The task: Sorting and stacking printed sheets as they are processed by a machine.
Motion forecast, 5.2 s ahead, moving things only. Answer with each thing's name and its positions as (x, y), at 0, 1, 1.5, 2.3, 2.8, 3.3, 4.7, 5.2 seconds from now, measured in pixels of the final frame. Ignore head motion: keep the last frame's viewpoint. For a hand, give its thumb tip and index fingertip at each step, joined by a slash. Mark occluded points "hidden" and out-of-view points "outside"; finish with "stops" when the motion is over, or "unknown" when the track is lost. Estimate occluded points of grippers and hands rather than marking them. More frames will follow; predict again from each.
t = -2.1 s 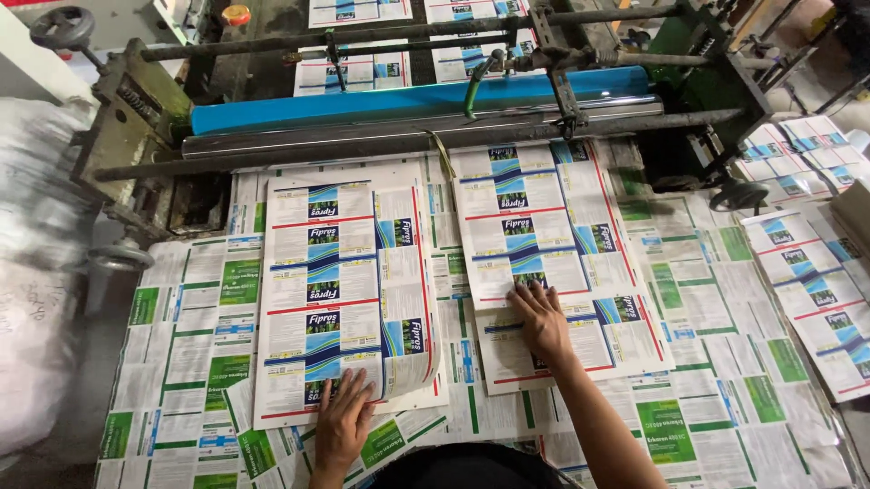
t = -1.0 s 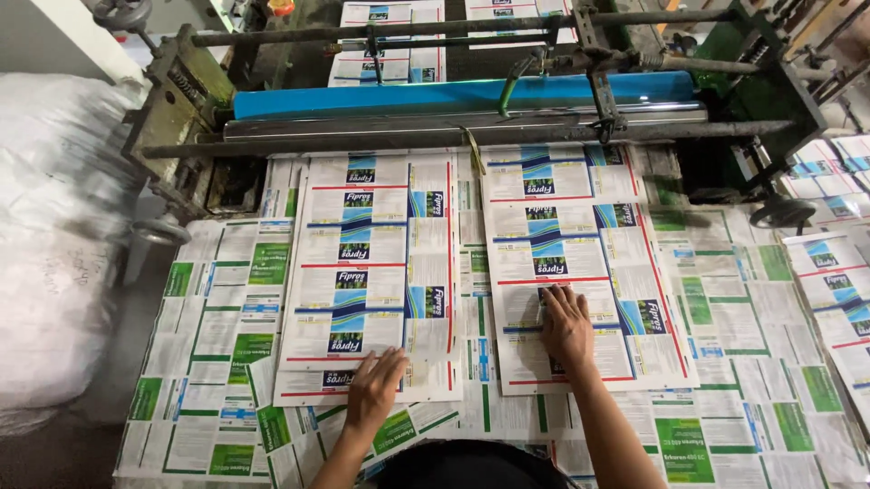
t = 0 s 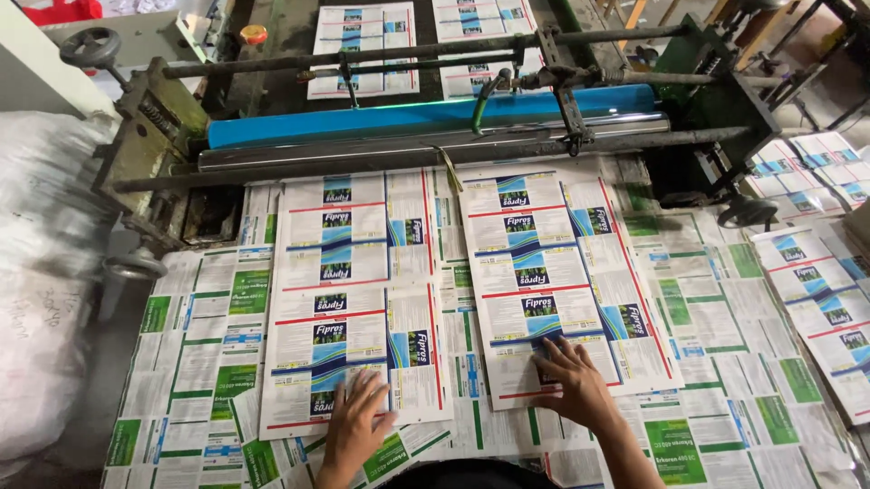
printed Fipros sheet: (564, 283) (549, 281) (566, 266) (545, 215) (545, 215) (545, 215) (545, 215) hidden
printed Fipros sheet: (353, 346) (353, 346) (353, 346) (353, 346) (342, 328) (336, 326) (345, 213) (345, 213)
left hand: (394, 414)/(386, 384) (381, 413)/(379, 409) (382, 416)/(382, 406) (383, 422)/(383, 412) (380, 422)/(382, 409) (349, 401)/(360, 378) (385, 382)/(381, 362) (339, 398)/(339, 387)
right hand: (533, 403)/(530, 351) (562, 391)/(544, 384) (541, 357)/(529, 339) (537, 328)/(528, 298) (540, 329)/(529, 306) (538, 325)/(530, 307) (537, 320)/(530, 305) (574, 334)/(578, 327)

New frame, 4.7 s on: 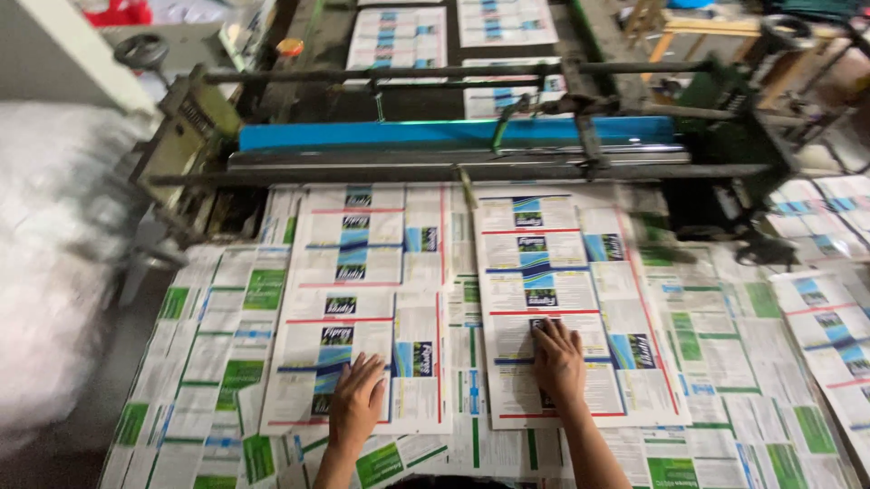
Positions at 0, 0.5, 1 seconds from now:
left hand: (382, 382)/(381, 362) (336, 391)/(337, 380) (332, 488)/(330, 479)
right hand: (539, 341)/(535, 325) (576, 360)/(580, 353) (494, 396)/(498, 374)

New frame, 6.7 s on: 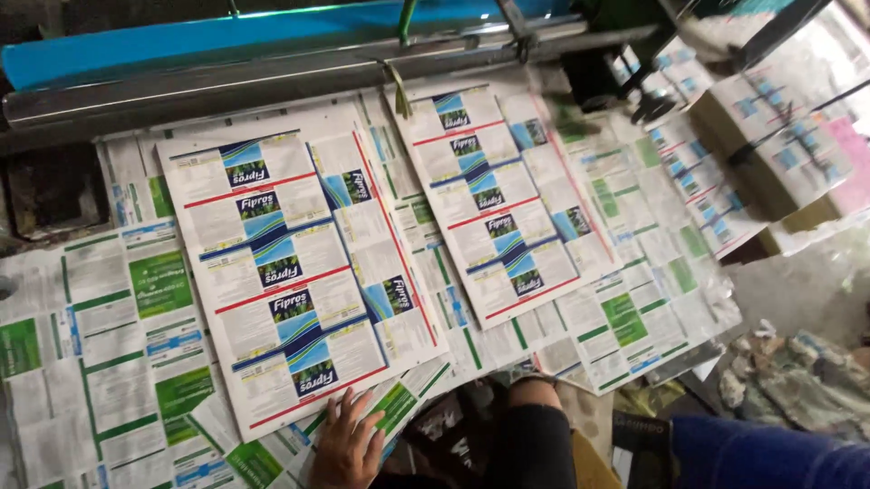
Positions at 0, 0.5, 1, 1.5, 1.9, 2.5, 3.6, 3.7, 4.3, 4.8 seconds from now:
printed Fipros sheet: (506, 201) (506, 201) (506, 201) (506, 201) (506, 219) (540, 190) (601, 187) (613, 177) outside outside
printed Fipros sheet: (299, 272) (299, 272) (299, 272) (299, 272) (299, 272) (299, 272) (299, 272) (325, 288) (346, 267) (382, 233)
left hand: (380, 431)/(378, 411) (371, 437)/(365, 418) (325, 365)/(314, 341) (397, 395)/(381, 358) (395, 402)/(375, 368) (380, 395)/(376, 379) (387, 413)/(383, 389) (381, 404)/(377, 382) (361, 363)/(374, 349) (348, 308)/(356, 287)

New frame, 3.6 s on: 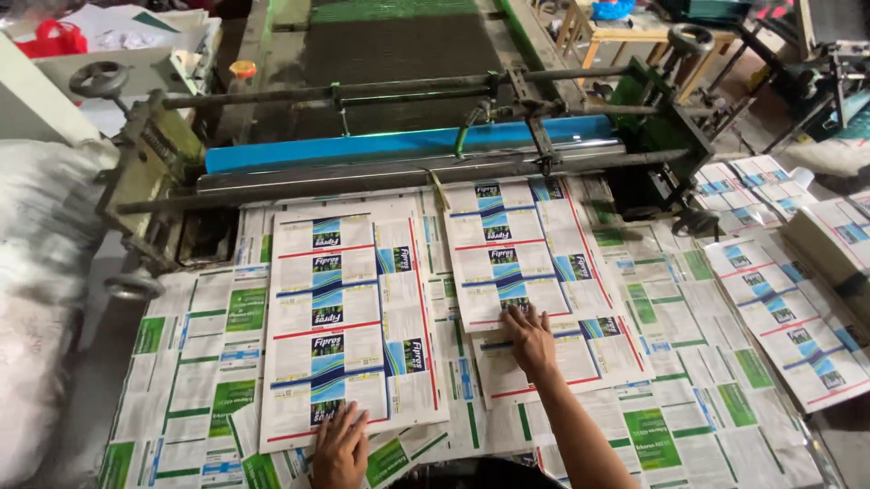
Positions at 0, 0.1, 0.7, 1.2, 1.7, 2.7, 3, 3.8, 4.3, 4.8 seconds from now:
printed Fipros sheet: (523, 251) (519, 242) (476, 108) stops
printed Fipros sheet: (348, 326) (346, 317) (340, 290) (344, 258) (360, 117) stops
printed Fipros sheet: (564, 356) (564, 356) (564, 356) (564, 356) (532, 278) (536, 271) stops
printed Fipros sheet: hidden hidden (349, 363) (349, 363) (349, 363) (349, 363) (349, 363) (355, 345) (349, 324) (344, 276)
left hand: (362, 431)/(365, 410) (358, 419)/(361, 401) (353, 381)/(364, 371) (353, 332)/(363, 317) (373, 419)/(365, 390) (370, 414)/(363, 392) (370, 417)/(362, 394) (355, 399)/(353, 399) (345, 401)/(354, 385) (346, 344)/(355, 329)
right hand: (521, 333)/(504, 312) (522, 333)/(507, 308) (527, 390)/(527, 366) (519, 395)/(521, 360) (527, 372)/(525, 367) (528, 378)/(514, 361) (523, 366)/(509, 350) (527, 361)/(522, 339) (540, 402)/(542, 374) (527, 399)/(531, 369)

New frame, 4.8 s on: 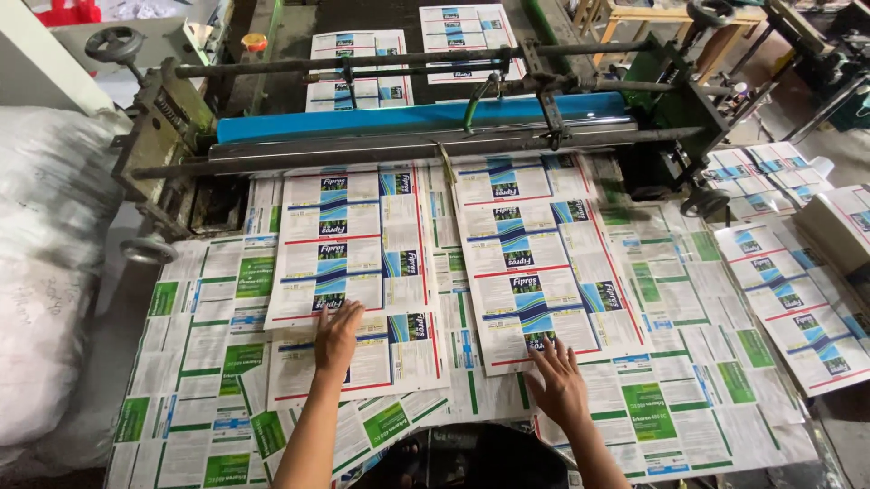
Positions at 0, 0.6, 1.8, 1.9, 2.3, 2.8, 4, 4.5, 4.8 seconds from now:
printed Fipros sheet: (349, 244) (370, 73) (370, 73) (370, 73) (370, 73) (370, 73) (370, 73) (370, 73) hidden
printed Fipros sheet: (546, 278) (554, 248) (561, 248) (562, 249) (559, 243) (553, 240) (481, 85) stops
printed Fipros sheet: (360, 356) (360, 356) (360, 356) (360, 356) (360, 356) (360, 356) (333, 280) (345, 249) (366, 77)
printed Fipros sheet: hidden hidden hidden hidden (568, 348) (568, 348) (568, 348) (568, 348) (542, 267)
left hand: (351, 320)/(361, 306) (372, 392)/(367, 368) (370, 388)/(363, 371) (370, 389)/(362, 373) (369, 392)/(362, 378) (369, 395)/(362, 377) (349, 354)/(358, 339) (361, 322)/(369, 305) (381, 394)/(373, 365)
right hand: (529, 374)/(533, 345) (538, 353)/(532, 343) (545, 360)/(532, 340) (543, 357)/(530, 337) (532, 338)/(525, 318) (523, 317)/(519, 295) (551, 376)/(555, 351) (537, 378)/(542, 345) (540, 366)/(540, 348)

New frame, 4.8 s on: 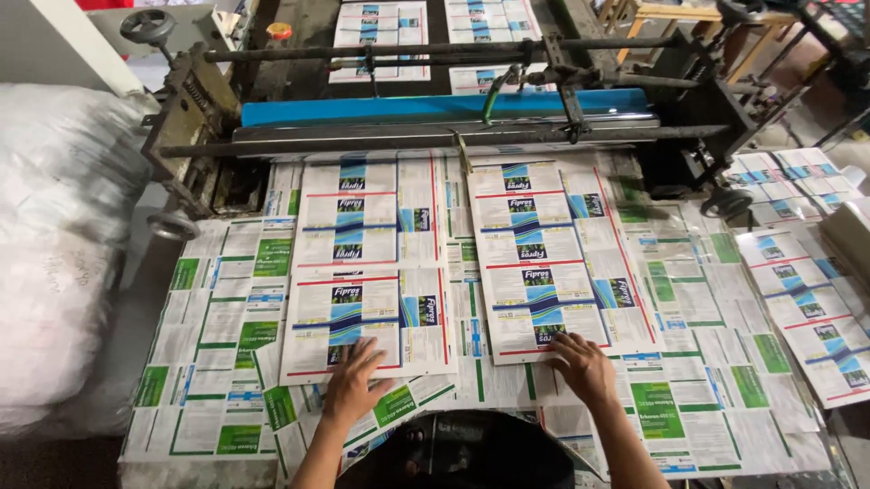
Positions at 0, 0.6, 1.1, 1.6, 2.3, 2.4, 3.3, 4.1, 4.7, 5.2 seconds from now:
printed Fipros sheet: (557, 258) (560, 235) (554, 249) (558, 227) (553, 191) stops
printed Fipros sheet: (367, 319) (367, 319) (367, 319) (367, 319) (392, 256) (385, 249) (356, 258) (368, 185) stops
printed Fipros sheet: hidden (579, 293) (579, 293) (579, 293) (579, 293) (579, 293) (579, 293) (558, 254) (563, 245) (558, 260)
left hand: (391, 379)/(384, 351) (376, 368)/(374, 357) (380, 367)/(376, 355) (378, 373)/(374, 360) (365, 331)/(365, 333) (359, 314)/(364, 315) (363, 331)/(371, 319) (395, 376)/(385, 347) (387, 372)/(383, 353) (388, 373)/(381, 351)
right hand: (550, 360)/(551, 342) (584, 313)/(573, 311) (558, 354)/(546, 340) (548, 321)/(536, 307) (543, 323)/(542, 302) (547, 324)/(549, 305) (548, 380)/(553, 358) (542, 360)/(541, 329) (571, 315)/(566, 311) (559, 363)/(546, 351)

